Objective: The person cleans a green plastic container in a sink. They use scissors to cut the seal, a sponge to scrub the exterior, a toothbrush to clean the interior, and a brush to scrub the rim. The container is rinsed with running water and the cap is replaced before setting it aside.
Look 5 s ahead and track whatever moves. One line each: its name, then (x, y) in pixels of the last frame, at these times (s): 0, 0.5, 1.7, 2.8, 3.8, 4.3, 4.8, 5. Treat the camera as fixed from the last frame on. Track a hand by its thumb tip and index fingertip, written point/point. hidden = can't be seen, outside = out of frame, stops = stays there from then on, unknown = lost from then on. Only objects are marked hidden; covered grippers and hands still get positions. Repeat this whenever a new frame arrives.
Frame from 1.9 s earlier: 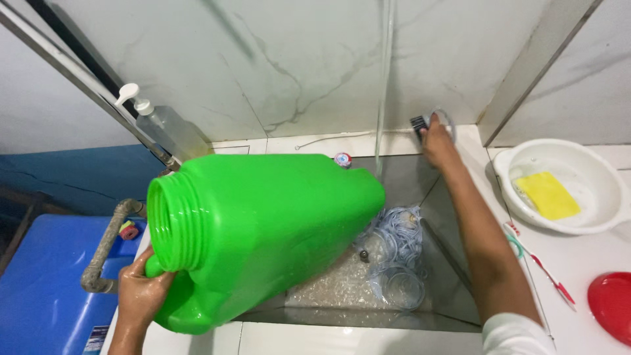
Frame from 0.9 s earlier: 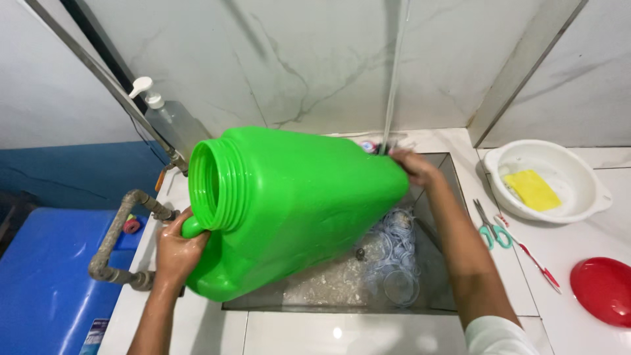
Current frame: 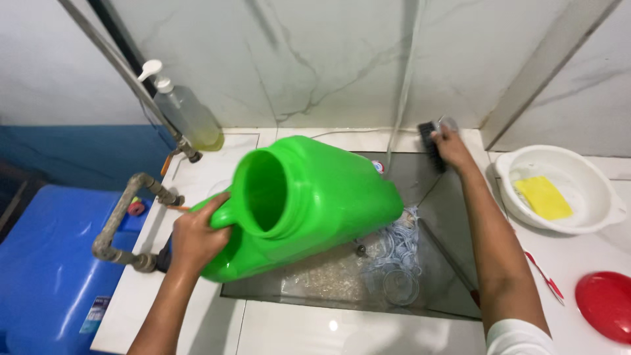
green plastic water container: (306, 209) (309, 217) (358, 239) (372, 232) (368, 243) (502, 266) outside outside
red screw cap: (605, 306) (605, 306) (494, 190) (432, 208) (426, 233) outside outside outside
gray scrub brush: (437, 141) (464, 137) (456, 136) stops
left hand: (226, 223)/(228, 192) (275, 224)/(285, 195) (344, 231)/(345, 220) (388, 222)/(379, 206) (383, 239)/(373, 223) (467, 158)/(445, 123) outside outside
right hand: (432, 130)/(435, 125) (428, 151)/(430, 149) (482, 224)/(477, 212) (461, 187)/(465, 183) (399, 205)/(410, 179) (618, 239)/(624, 217) (566, 306)/outside (602, 258)/outside

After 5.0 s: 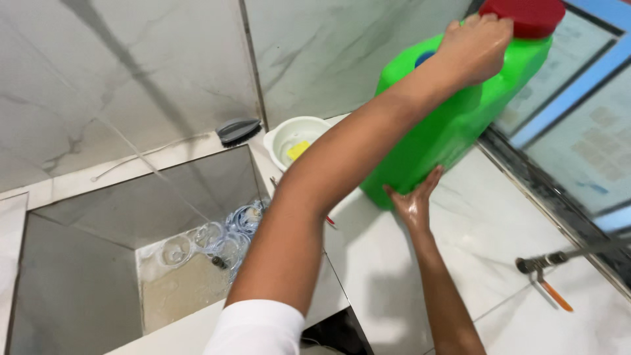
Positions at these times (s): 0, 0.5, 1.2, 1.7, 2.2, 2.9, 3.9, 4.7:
green plastic water container: (454, 113) (404, 75) hidden hidden hidden (314, 122) stops
green plastic water container: hidden hidden hidden outside hidden outside (207, 267) (211, 263)
brownish-red screw cap: hidden hidden outside outside hidden outside (293, 229) (303, 231)
teal-handled scissors: (289, 198) (289, 198) (289, 198) (289, 198) (289, 198) (289, 198) (290, 243) (276, 202)
large white plastic cap seal: hidden hidden outside outside hidden outside (279, 249) (288, 249)
small white plastic spout seal: hidden hidden outside outside hidden hidden (183, 275) (197, 274)
left hand: (492, 45)/(503, 30) (261, 177)/(265, 160) outside outside unknown
right hand: (381, 186)/(442, 160) (379, 115)/(421, 104) outside outside outside (250, 199)/(247, 197) (298, 236)/(308, 255) (280, 205)/(279, 189)

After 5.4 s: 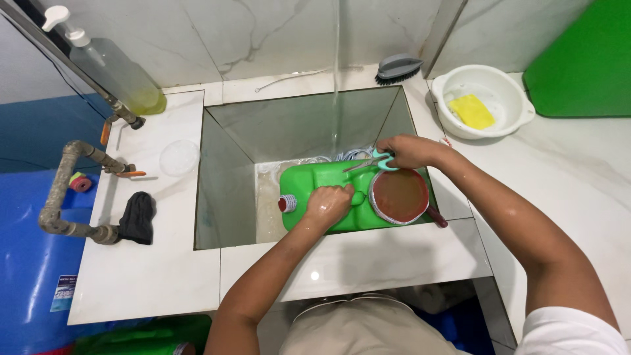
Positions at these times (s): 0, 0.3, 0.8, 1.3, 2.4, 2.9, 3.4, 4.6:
green plastic water container: (340, 195) (338, 198) (322, 185) (313, 167) (302, 169) (309, 164) (307, 163) (297, 169)
brownish-red screw cap: (399, 195) (400, 196) (361, 161) (272, 113) (249, 126) (263, 117) (266, 117) (256, 141)
teal-handled scissors: (375, 161) (367, 159) (416, 128) (321, 70) (350, 171) (343, 166) (354, 153) (333, 163)
large white plastic cap seal: (378, 209) (377, 209) (388, 195) hidden hidden hidden hidden hidden
small white plastic spout seal: (290, 203) (290, 208) (264, 208) (341, 175) (337, 155) (343, 171) (344, 174) hidden
left hand: (342, 197)/(343, 194) (342, 200)/(342, 199) (315, 187)/(309, 182) (320, 130)/(318, 129) (295, 125)/(297, 127) (309, 130)/(311, 129) (311, 131)/(312, 132) (299, 126)/(302, 128)
right hand: (387, 167)/(384, 157) (386, 164)/(381, 153) (431, 133)/(433, 130) (318, 78)/(318, 83) (351, 169)/(352, 188) (352, 173)/(353, 157) (352, 157)/(352, 149) (346, 174)/(348, 163)

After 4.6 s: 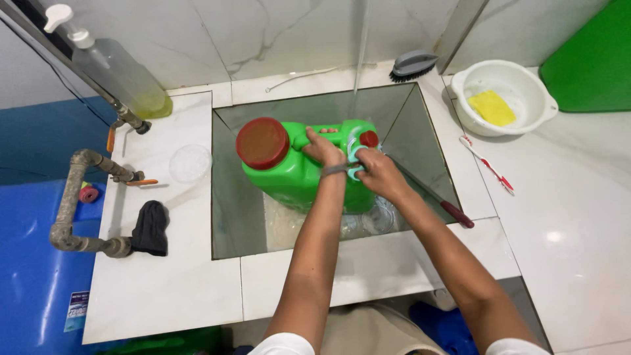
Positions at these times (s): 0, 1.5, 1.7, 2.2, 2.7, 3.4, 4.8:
green plastic water container: (306, 170) (343, 172) (347, 172) (350, 175) (328, 184) (319, 170) (297, 195)
brownish-red screw cap: (262, 142) (384, 135) (385, 133) (391, 136) (346, 142) (291, 120) (235, 158)
teal-handled scissors: (350, 165) (478, 171) stops
yellow sponge: (491, 107) (462, 100) (399, 105) (367, 108) (326, 109) hidden (341, 186)
left hand: (307, 126)/(310, 128) (361, 166)/(340, 158) (369, 160)/(349, 157) (363, 161)/(343, 162) (323, 176)/(301, 177) (291, 156)/(278, 166) (246, 184)/(245, 198)
right hand: (358, 175)/(360, 163) (455, 105)/(459, 91) (390, 118)/(397, 99) (353, 128)/(356, 123) (329, 115)/(331, 121) (300, 202)/(297, 200) (331, 197)/(333, 184)

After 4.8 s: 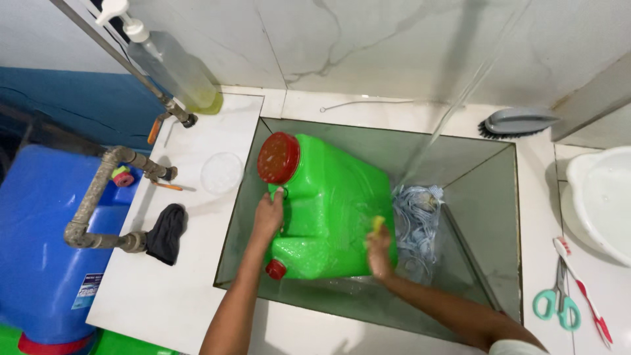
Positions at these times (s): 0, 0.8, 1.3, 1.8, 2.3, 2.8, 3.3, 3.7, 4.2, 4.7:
green plastic water container: (330, 212) (362, 221) (354, 215) (362, 216) (337, 219) (329, 218) (356, 205) (360, 207) (387, 214) (378, 210)
brownish-red screw cap: (278, 158) (342, 241) (336, 242) (318, 258) (260, 245) (270, 249) (296, 224) (396, 211) (448, 199) (430, 166)
yellow sponge: (378, 226) (390, 198) (338, 140) (361, 160) (411, 188) (396, 210) (412, 192) (429, 174) (445, 191) (613, 205)
left hand: (281, 189)/(278, 200) (325, 180)/(325, 160) (323, 185)/(295, 162) (351, 200)/(335, 156) (314, 186)/(298, 161) (294, 171)/(282, 162) (349, 163)/(335, 149) (352, 166)/(344, 160) (403, 174)/(387, 185) (384, 161)/(366, 175)
right hand: (366, 226)/(373, 211) (375, 200)/(371, 194) (331, 127)/(334, 134) (370, 141)/(375, 146) (395, 177)/(387, 176) (386, 192)/(386, 200) (332, 185)/(328, 170) (435, 171)/(426, 165) (443, 186)/(443, 174) (476, 119)/(476, 114)

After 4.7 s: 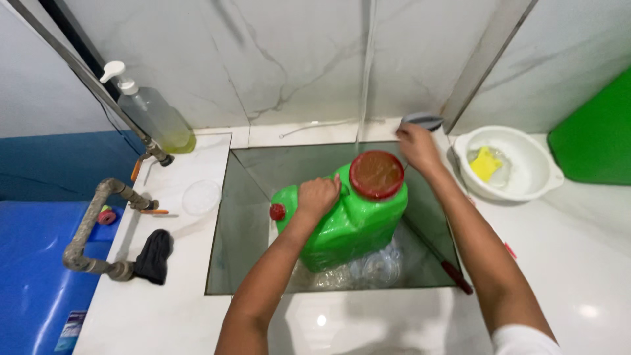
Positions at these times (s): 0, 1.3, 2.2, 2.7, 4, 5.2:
green plastic water container: (343, 219) (360, 205) (347, 216) (320, 220) (353, 215) (352, 226)
brownish-red screw cap: (377, 175) (415, 166) (384, 160) (315, 166) (396, 190) (360, 144)
left hand: (340, 176)/(327, 192) (386, 168)/(383, 156) (355, 178)/(340, 173) (296, 196)/(286, 196) (356, 194)/(353, 189) (345, 222)/(346, 215)
right hand: (400, 134)/(400, 130) (368, 119)/(357, 122) (360, 123)/(356, 130) (359, 134)/(355, 144) (367, 169)/(378, 172) (374, 142)/(369, 128)

